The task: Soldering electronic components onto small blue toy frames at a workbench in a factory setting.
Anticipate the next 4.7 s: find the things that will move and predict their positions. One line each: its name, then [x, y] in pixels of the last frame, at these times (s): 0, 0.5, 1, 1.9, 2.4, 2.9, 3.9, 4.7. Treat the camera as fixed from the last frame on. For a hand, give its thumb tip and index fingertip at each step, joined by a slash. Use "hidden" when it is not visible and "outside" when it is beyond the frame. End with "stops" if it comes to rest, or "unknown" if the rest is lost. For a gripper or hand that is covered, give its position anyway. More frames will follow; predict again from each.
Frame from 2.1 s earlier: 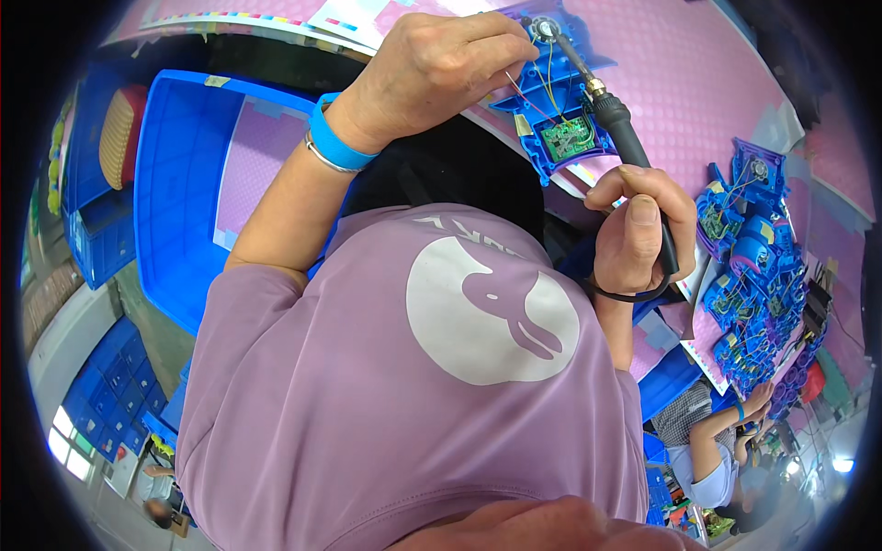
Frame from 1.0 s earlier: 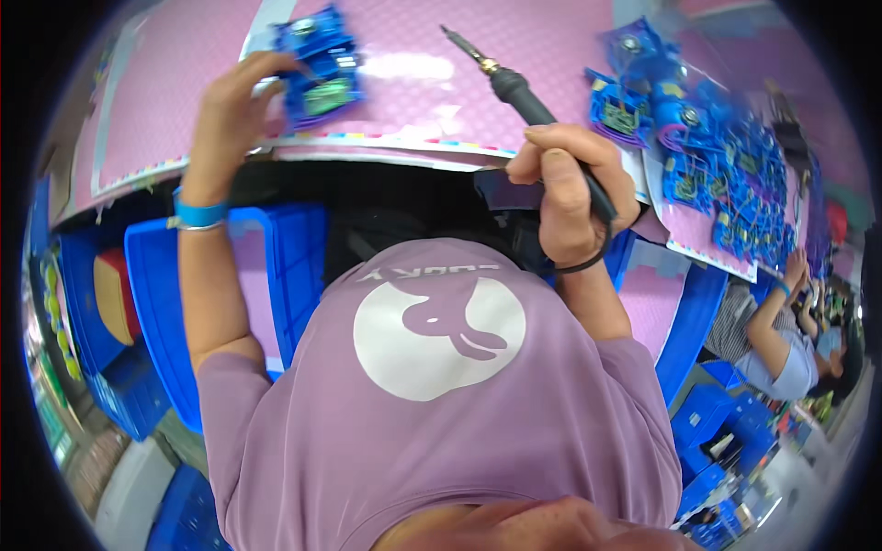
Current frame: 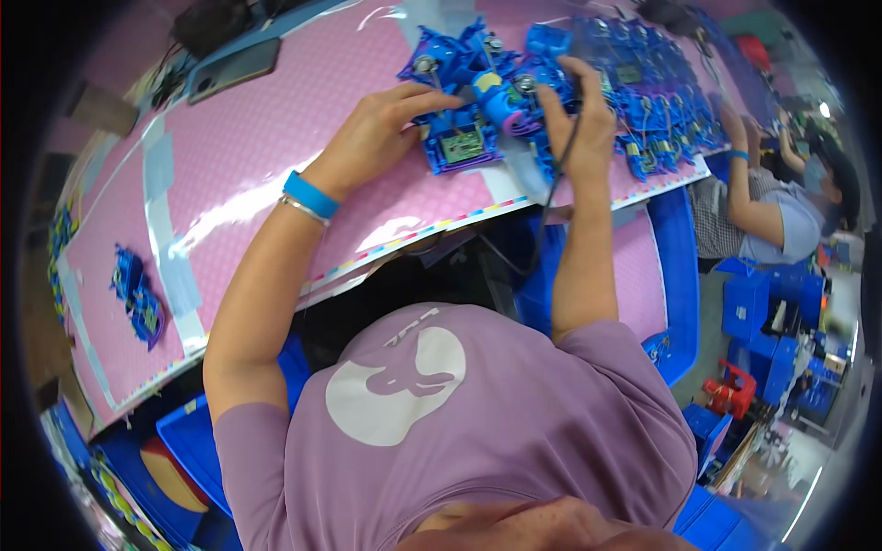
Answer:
black soldering iron: [568, 76] [386, 82] [557, 74] [649, 112] [591, 124] [627, 119] [589, 137] [584, 135]
blue toy frame with circuit board: [446, 102] [299, 185] [356, 155] [518, 111] [528, 113] [534, 110] [530, 100] [542, 102]
blue toy frame with circuit board: [499, 85] [333, 135] [425, 119] [581, 99] [649, 109] stops
blue toy frame with circuit board: [542, 90] [380, 103] [498, 121] [637, 130] [687, 176] stops
blue toy frame with circuit board: hidden [451, 87] [544, 104] [721, 191] stops
left hand: [416, 124]/[456, 100] [275, 220]/[295, 199] [312, 188]/[337, 159] [478, 130]/[500, 115] [480, 94]/[493, 69] [513, 70]/[524, 55] [484, 35]/[496, 8] [495, 49]/[512, 13]
right hand: [542, 87]/[562, 60] [371, 128]/[364, 98] [513, 98]/[524, 77] [615, 141]/[626, 120] [551, 168]/[568, 148] [582, 164]/[598, 151] [590, 206]/[591, 178] [590, 197]/[584, 173]

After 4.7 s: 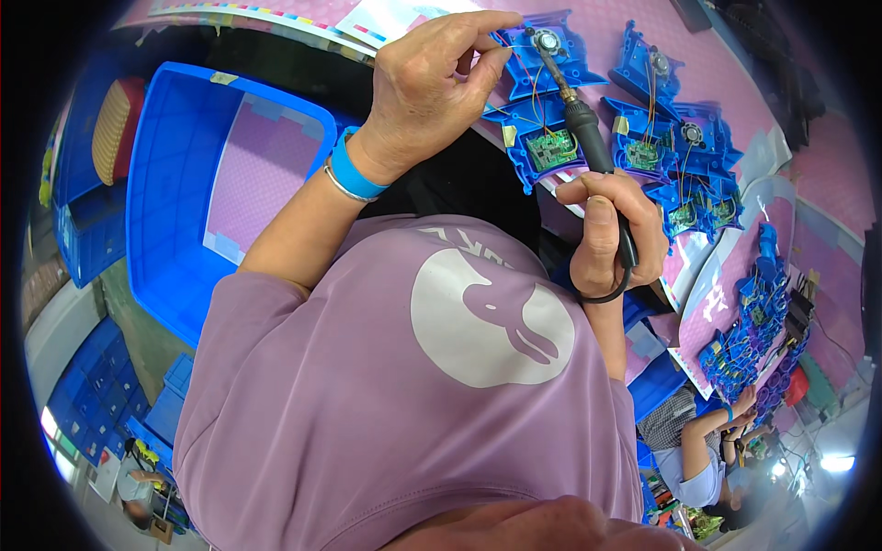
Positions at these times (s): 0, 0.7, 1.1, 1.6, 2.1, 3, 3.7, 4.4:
black soldering iron: [587, 135] [593, 130] [585, 121] [585, 122] [593, 123] [588, 120] [603, 124] [618, 138]
left hand: [499, 48]/[517, 13] [499, 31]/outside [491, 30]/outside [508, 27]/outside [497, 37]/[520, 21] [514, 54]/[515, 45] [512, 52]/[515, 42] [509, 86]/[530, 78]
right hand: [592, 197]/[587, 173] [609, 196]/[603, 169] [602, 175]/[595, 151] [600, 176]/[593, 151] [607, 179]/[599, 154] [605, 170]/[596, 146] [618, 188]/[614, 160] [638, 206]/[632, 177]

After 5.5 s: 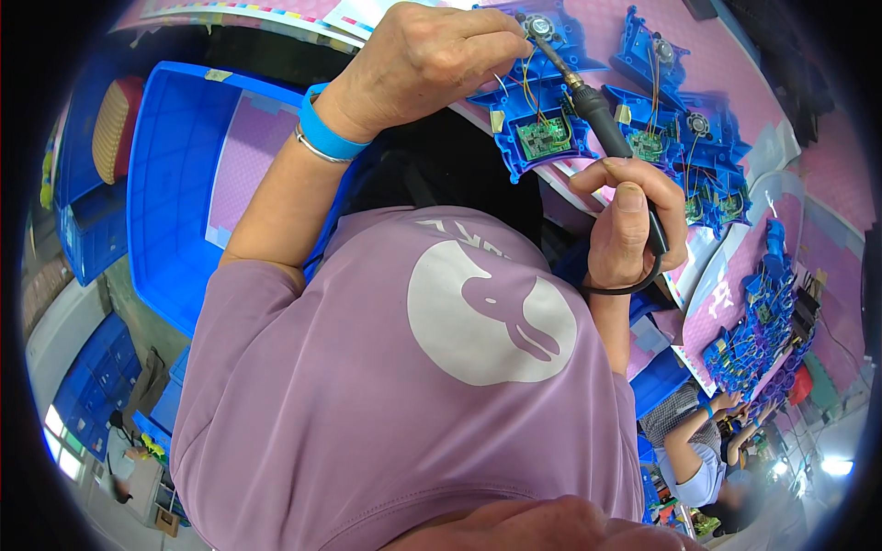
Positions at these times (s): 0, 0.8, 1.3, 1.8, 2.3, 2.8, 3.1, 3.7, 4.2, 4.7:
black soldering iron: [601, 123] [617, 125] [663, 144] [719, 190] [736, 178] [685, 131] [649, 110] [689, 118] [686, 117] [650, 139]
blue toy frame with circuit board: [537, 90] [538, 90] [546, 94] [537, 64] outside outside outside outside hidden hidden
blue toy frame with circuit board: [650, 96] [650, 96] [650, 96] [650, 96] [650, 96] [631, 95] [581, 81] [581, 89] [574, 83] [572, 84]
left hand: [513, 54]/[523, 44] [514, 51]/[522, 42] [495, 85]/[508, 66] [476, 43]/[510, 38] outside [589, 83]/[595, 68] [517, 96]/[534, 70] [561, 61]/[590, 30] [553, 40]/[600, 28] [488, 52]/[501, 40]
right hand: [621, 182]/[614, 159] [632, 205]/[628, 172] [674, 246]/[670, 190] [718, 287]/[717, 229] [684, 231]/[705, 204] [602, 155]/[650, 137] [569, 155]/[615, 131] [626, 132]/[662, 125] [638, 137]/[665, 132] [644, 208]/[642, 164]

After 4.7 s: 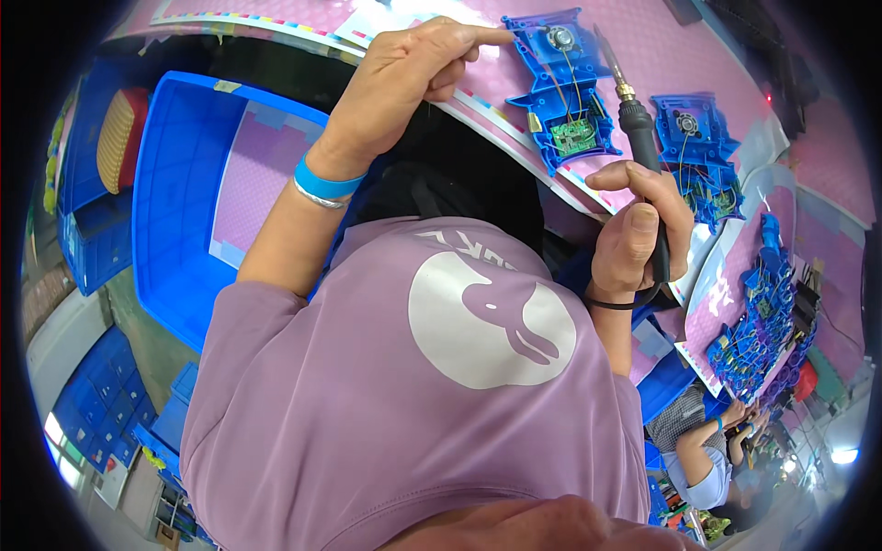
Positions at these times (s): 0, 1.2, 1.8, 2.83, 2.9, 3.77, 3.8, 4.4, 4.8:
black soldering iron: [639, 138] [606, 122] [599, 121] [607, 123] [615, 126] [594, 110] stops
left hand: [487, 65]/[498, 54] [491, 49]/[509, 11] [492, 48]/[508, 10] [504, 46]/[517, 6] [499, 43]/[513, 2] [490, 40]/outside [490, 40]/outside [497, 38]/outside [489, 45]/[500, 8]
right hand: [638, 203]/[634, 163] [618, 168]/[610, 142] [608, 167]/[603, 144] [617, 172]/[611, 147] [623, 175]/[615, 152] [604, 147]/[595, 128] stops

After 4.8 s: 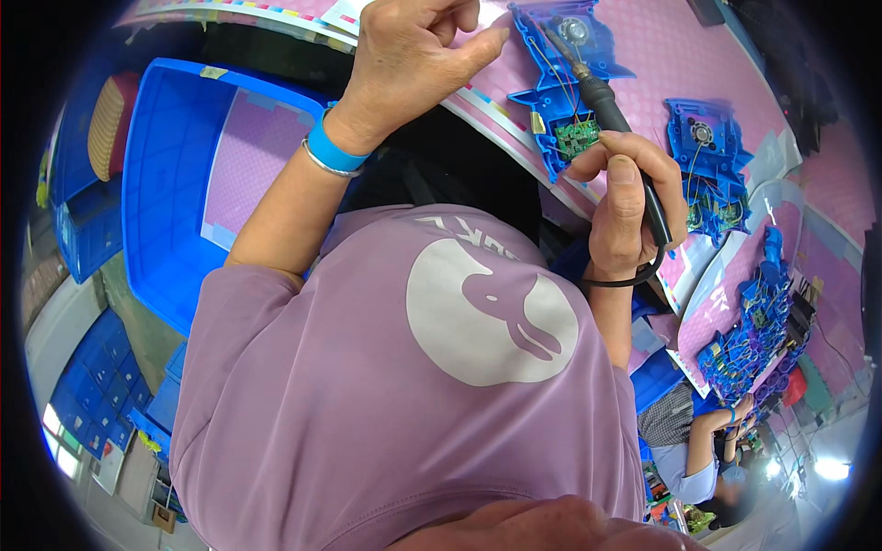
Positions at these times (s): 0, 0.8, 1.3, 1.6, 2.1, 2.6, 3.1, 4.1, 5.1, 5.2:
black soldering iron: [606, 113] [611, 116] [607, 113] [614, 116] [622, 122] [632, 136] [623, 130] [635, 136] [696, 199] [696, 195]
blue toy frame with circuit board: [569, 87] [569, 89] [566, 89] [567, 89] [571, 90] [573, 93] [570, 90] [571, 92] outside outside
left hand: [494, 32]/outside [523, 45]/[527, 34] [523, 46]/[526, 35] [520, 45]/[523, 36] [504, 39]/[527, 30] [544, 60]/[547, 59] [541, 55]/[552, 49] [535, 69]/[550, 58] outside outside
right hand: [616, 157]/[608, 134] [624, 163]/[613, 138] [615, 157]/[606, 135] [623, 165]/[616, 141] [629, 173]/[622, 145] [639, 188]/[632, 163] [630, 175]/[622, 150] [641, 190]/[634, 155] [695, 249]/[692, 218] [692, 242]/[691, 211]

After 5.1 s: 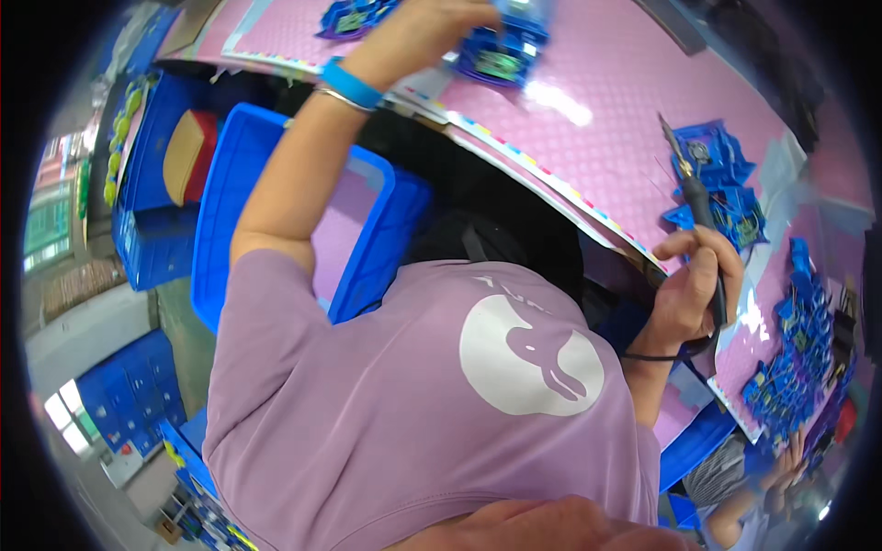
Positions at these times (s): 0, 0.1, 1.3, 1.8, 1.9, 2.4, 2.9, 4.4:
black soldering iron: [697, 204] [698, 201] [737, 260] [651, 175] [647, 175] [647, 164] [654, 168] [672, 151]
blue toy frame with circuit board: [506, 34] [479, 26] [394, 6] [394, 6] [394, 6] [394, 6] [394, 6] hidden
blue toy frame with circuit board: [707, 189] [707, 189] [680, 173] [587, 148] [577, 143] [573, 140] [576, 142] [567, 138]
left hand: [470, 28]/[488, 25] [439, 18]/[461, 15] [633, 155]/[661, 150] [516, 157]/[542, 124] [520, 155]/[532, 122] [569, 152]/[583, 141] [545, 157]/[552, 153] [505, 101]/[500, 95]
right hand: [706, 251]/[699, 224] [703, 246]/[697, 219] [723, 256]/[729, 250] [619, 199]/[638, 179] [613, 196]/[630, 173] [614, 187]/[630, 165] [613, 188]/[633, 168] [644, 178]/[657, 164]

